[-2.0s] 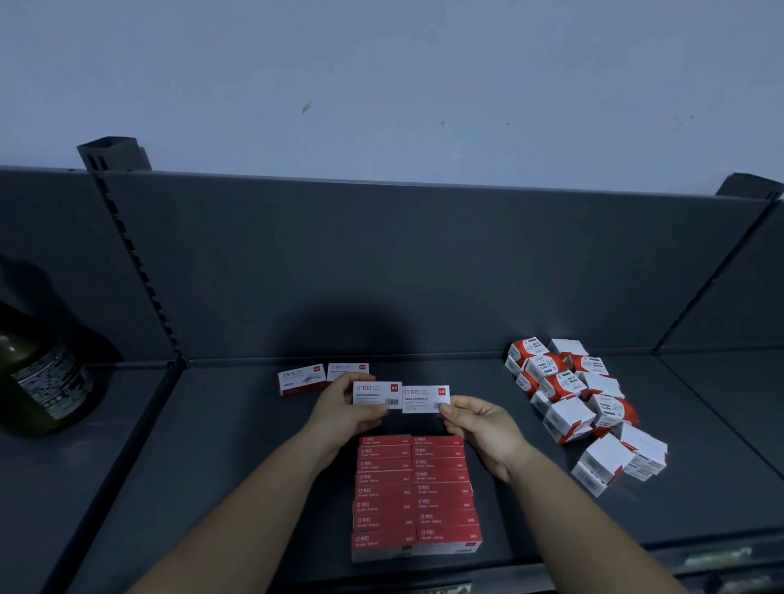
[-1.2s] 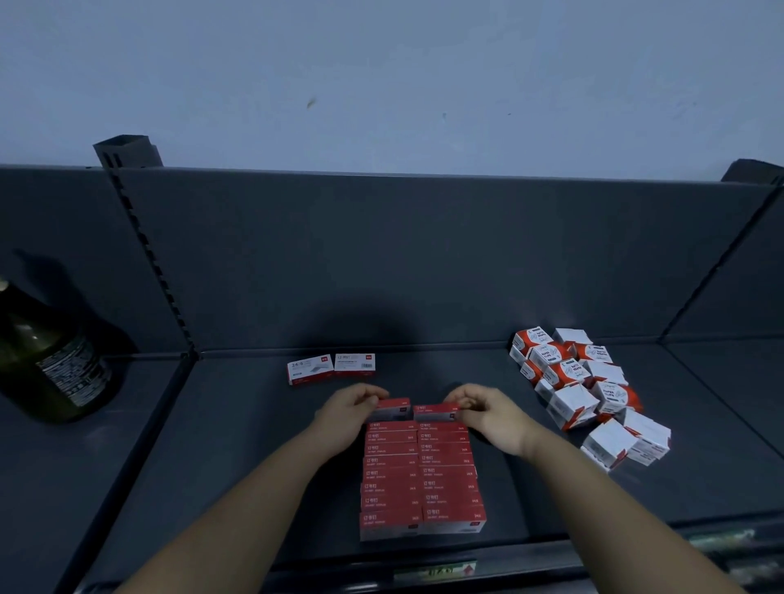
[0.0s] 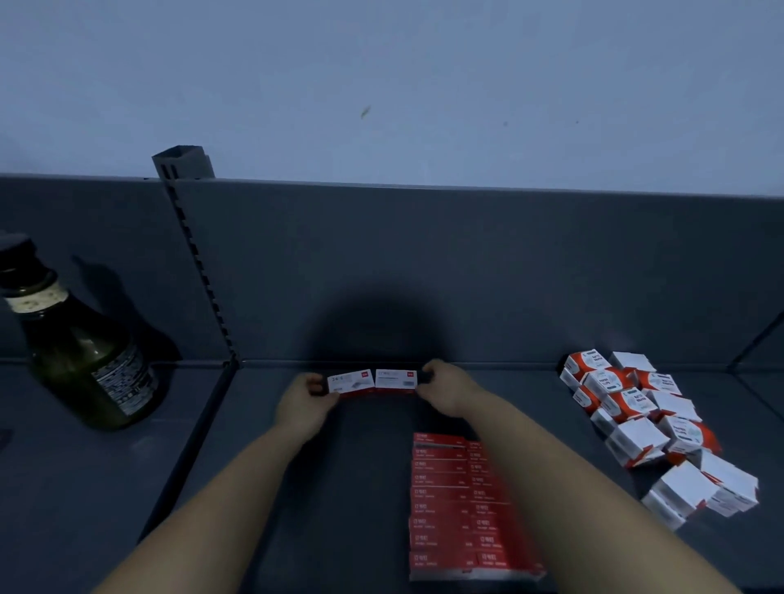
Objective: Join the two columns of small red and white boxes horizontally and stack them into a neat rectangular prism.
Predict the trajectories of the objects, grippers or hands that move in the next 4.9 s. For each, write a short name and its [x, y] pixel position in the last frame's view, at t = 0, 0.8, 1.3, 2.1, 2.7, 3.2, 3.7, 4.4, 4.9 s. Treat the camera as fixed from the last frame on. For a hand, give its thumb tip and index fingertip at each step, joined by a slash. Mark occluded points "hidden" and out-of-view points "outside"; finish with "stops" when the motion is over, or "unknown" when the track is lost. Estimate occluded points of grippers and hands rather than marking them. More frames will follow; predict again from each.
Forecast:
small red and white staple box: [350, 383] [372, 389] [422, 406] [421, 411] [413, 408] [419, 413] [420, 414] [431, 425] [442, 429]
small red and white staple box: [396, 381] [414, 395] [469, 410] [472, 411] [472, 413] [470, 416] [469, 417] [481, 425] [486, 432]
left hand: [337, 393]/[320, 378] [363, 393]/[359, 380] [411, 408]/[406, 393] [388, 412]/[405, 412] [402, 421]/[401, 390] [409, 424]/[408, 391] [406, 423]/[402, 385] [403, 432]/[420, 407] [424, 424]/[441, 426]
right hand: [415, 385]/[425, 368] [424, 399]/[430, 380] [479, 416]/[480, 409] [484, 418]/[483, 407] [484, 421]/[484, 410] [481, 423]/[481, 412] [481, 423]/[481, 412] [496, 431]/[486, 414] [504, 427]/[489, 424]

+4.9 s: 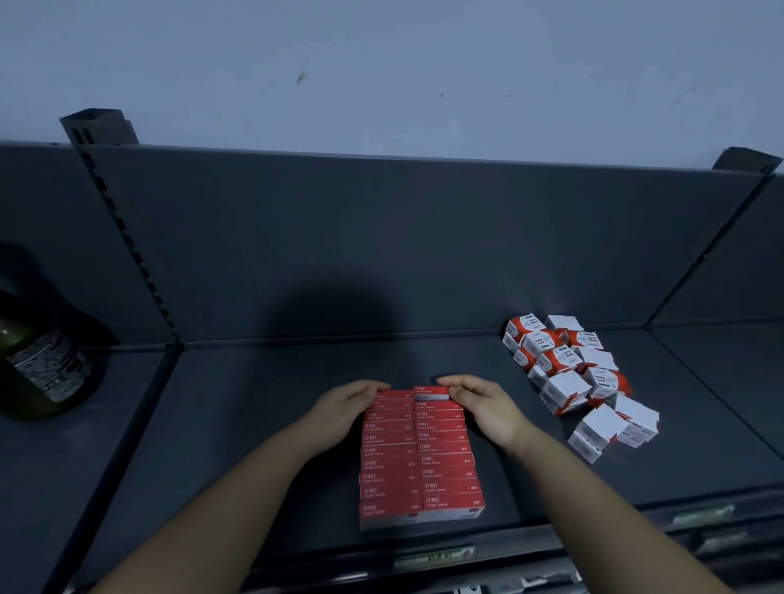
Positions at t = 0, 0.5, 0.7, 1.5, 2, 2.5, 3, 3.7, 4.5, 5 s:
left hand: [375, 391]/[391, 392] [382, 383]/[393, 379] [361, 366]/[370, 364] [373, 368]/[378, 365] [373, 558]/[380, 405] [378, 543]/[404, 410] [378, 529]/[391, 398] [333, 367]/[341, 364] [350, 377]/[355, 369] [347, 379]/[357, 370]
right hand: [450, 389]/[436, 387] [445, 387]/[431, 387] [457, 375]/[445, 369] [437, 383]/[432, 368] [470, 553]/[443, 407] [462, 532]/[436, 404] [453, 519]/[426, 395] [465, 376]/[445, 368] [449, 384]/[439, 375] [457, 381]/[442, 377]

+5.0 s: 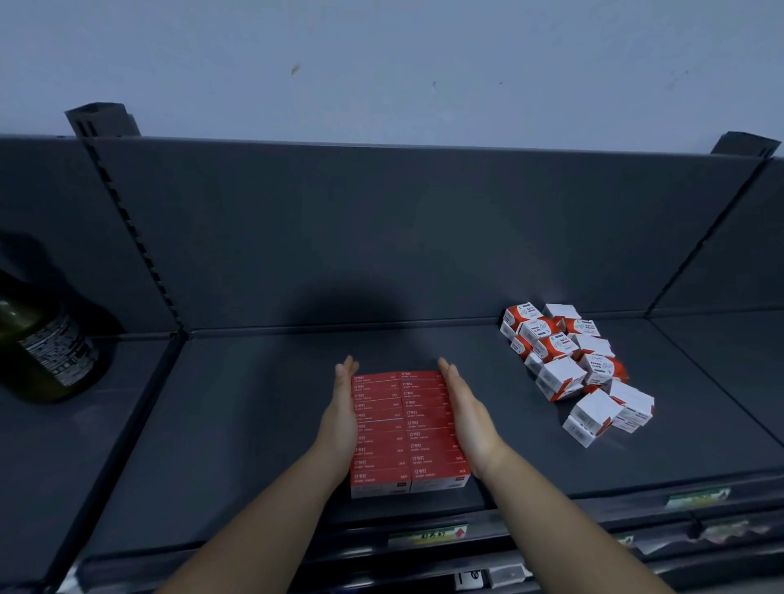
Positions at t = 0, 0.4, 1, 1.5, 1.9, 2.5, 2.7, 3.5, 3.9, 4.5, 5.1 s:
left hand: [343, 362]/[354, 355] [343, 360]/[353, 353] [377, 334]/[395, 353] [377, 342]/[405, 355] [309, 356]/[340, 346] [338, 371]/[352, 367] [341, 371]/[352, 364] [370, 371]/[365, 363] [398, 408]/[390, 366] [404, 419]/[391, 367] [395, 504]/[387, 375]
right hand: [451, 365]/[437, 362] [448, 367]/[437, 363] [419, 354]/[407, 358] [408, 363]/[396, 373] [445, 355]/[435, 350] [450, 363]/[434, 356] [444, 358]/[430, 355] [445, 350]/[426, 351] [404, 400]/[404, 366] [397, 411]/[395, 371] [424, 499]/[404, 382]

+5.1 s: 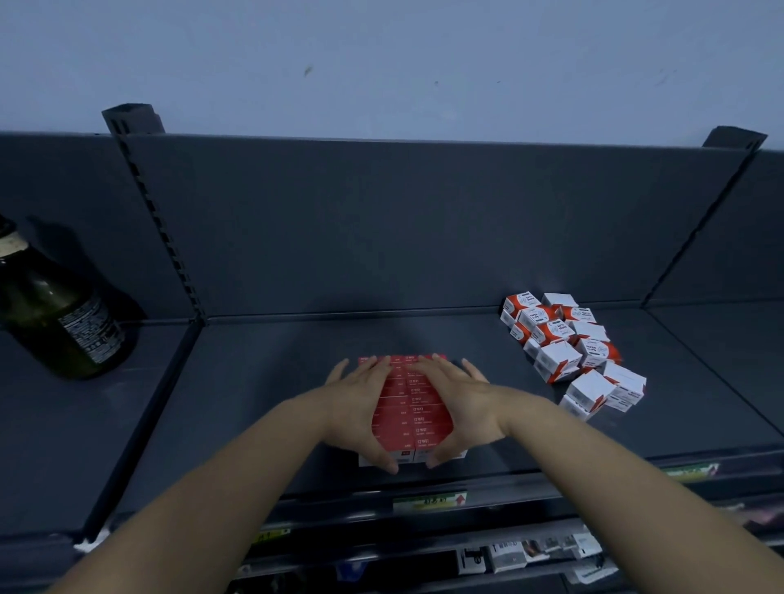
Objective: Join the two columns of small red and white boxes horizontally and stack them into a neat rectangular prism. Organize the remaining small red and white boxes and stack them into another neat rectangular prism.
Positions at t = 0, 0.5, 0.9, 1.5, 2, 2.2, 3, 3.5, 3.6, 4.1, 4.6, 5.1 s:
orange and white paper clip box: [589, 389] [589, 389] [589, 389] [589, 389] [589, 389] [589, 389] [589, 389] [589, 389] [589, 389] [598, 388] [592, 380] [597, 375]
orange and white paper clip box: [626, 381] [626, 381] [626, 381] [626, 381] [626, 381] [626, 381] [626, 381] hidden hidden hidden [628, 378] [659, 369]
left hand: [400, 470]/[392, 356] [415, 433]/[393, 355] [332, 355]/[346, 357] [336, 355]/[354, 360] [334, 349]/[341, 352] [345, 348]/[340, 342] [403, 362]/[400, 324] [540, 370]/[524, 329] [559, 375]/[541, 334] [601, 408]/[586, 356] [596, 397]/[590, 362] [603, 391]/[597, 360]
right hand: [427, 466]/[408, 362] [413, 439]/[411, 351] [471, 357]/[451, 353] [464, 361]/[443, 358] [465, 354]/[450, 356] [460, 357]/[465, 346] [484, 368]/[488, 332] [599, 368]/[579, 330] [608, 372]/[587, 336] [612, 402]/[590, 357] [611, 391]/[596, 355] [637, 382]/[637, 357]

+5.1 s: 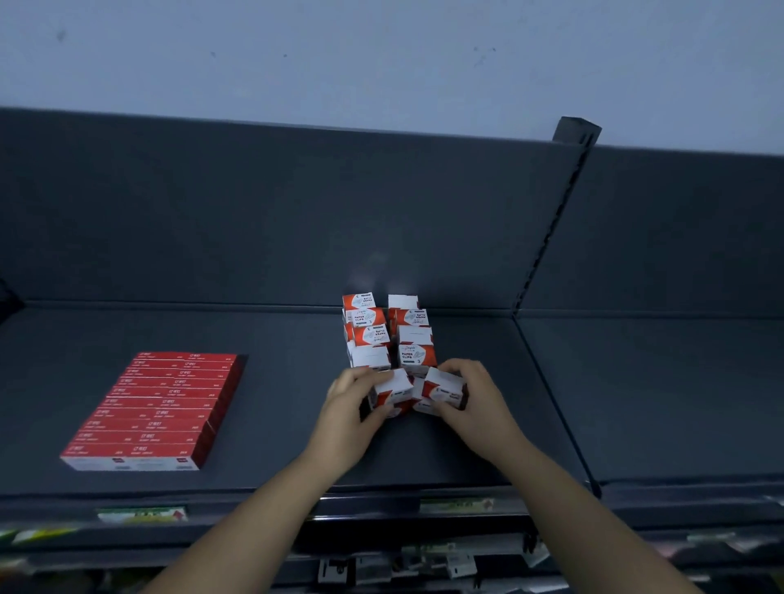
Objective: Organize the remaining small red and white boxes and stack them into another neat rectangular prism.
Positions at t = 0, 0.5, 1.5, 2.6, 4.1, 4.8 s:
orange and white paper clip box: [392, 388] [393, 406] [403, 428] [380, 470] stops
orange and white paper clip box: [443, 387] [439, 401] [449, 422] [425, 468] stops
orange and white paper clip box: [375, 417] [375, 417] [375, 417] [375, 417] [389, 395] [398, 356]
orange and white paper clip box: [425, 405] [425, 405] [425, 405] [425, 405] [437, 392] [443, 359]
left hand: [391, 407]/[391, 372] [382, 393]/[390, 414] [401, 429]/[404, 426] [381, 482]/[384, 460] [382, 397]/[387, 387] [388, 350]/[395, 344]
right hand: [434, 400]/[437, 371] [439, 395]/[434, 378] [445, 434]/[447, 414] [420, 478]/[421, 460] [447, 393]/[441, 382] [460, 348]/[442, 351]

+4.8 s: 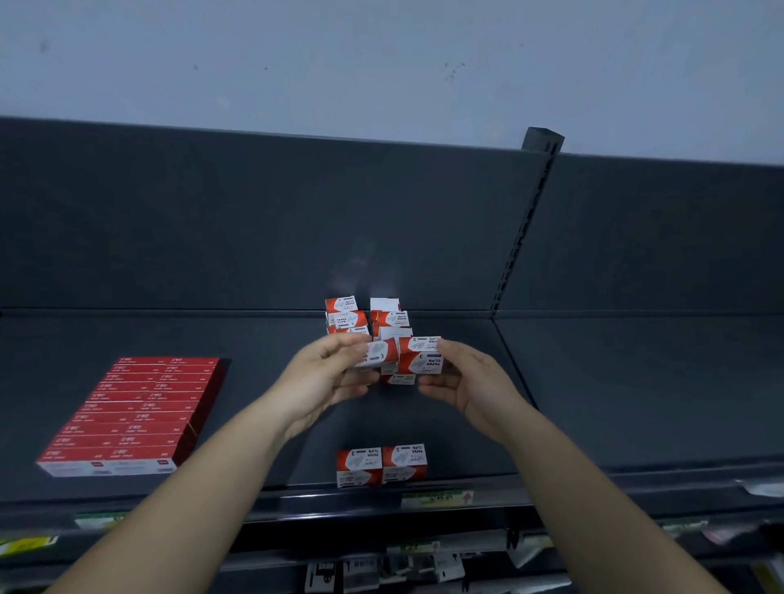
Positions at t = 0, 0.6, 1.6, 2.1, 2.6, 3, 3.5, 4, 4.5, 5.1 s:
orange and white paper clip box: [377, 354] [386, 347] [398, 350] [406, 356] [405, 362] [401, 350] [404, 348] [432, 376] [460, 444] [453, 462]
orange and white paper clip box: [420, 355] [430, 354] [454, 348] [462, 356] [461, 351] [447, 353] [449, 348] [475, 371] [499, 441] [493, 460]
left hand: [366, 347]/[374, 342] [373, 371]/[381, 322] [387, 373]/[392, 331] [395, 379]/[400, 337] [395, 384]/[401, 341] [394, 372]/[395, 331] [396, 371]/[396, 332] [434, 372]/[434, 351] [467, 442]/[460, 425] [451, 470]/[452, 418]
right hand: [436, 343]/[419, 347] [439, 371]/[430, 343] [462, 352]/[460, 336] [470, 330]/[454, 343] [482, 333]/[459, 348] [458, 357]/[450, 350] [460, 352]/[449, 343] [470, 372]/[473, 355] [486, 448]/[495, 421] [482, 472]/[470, 441]

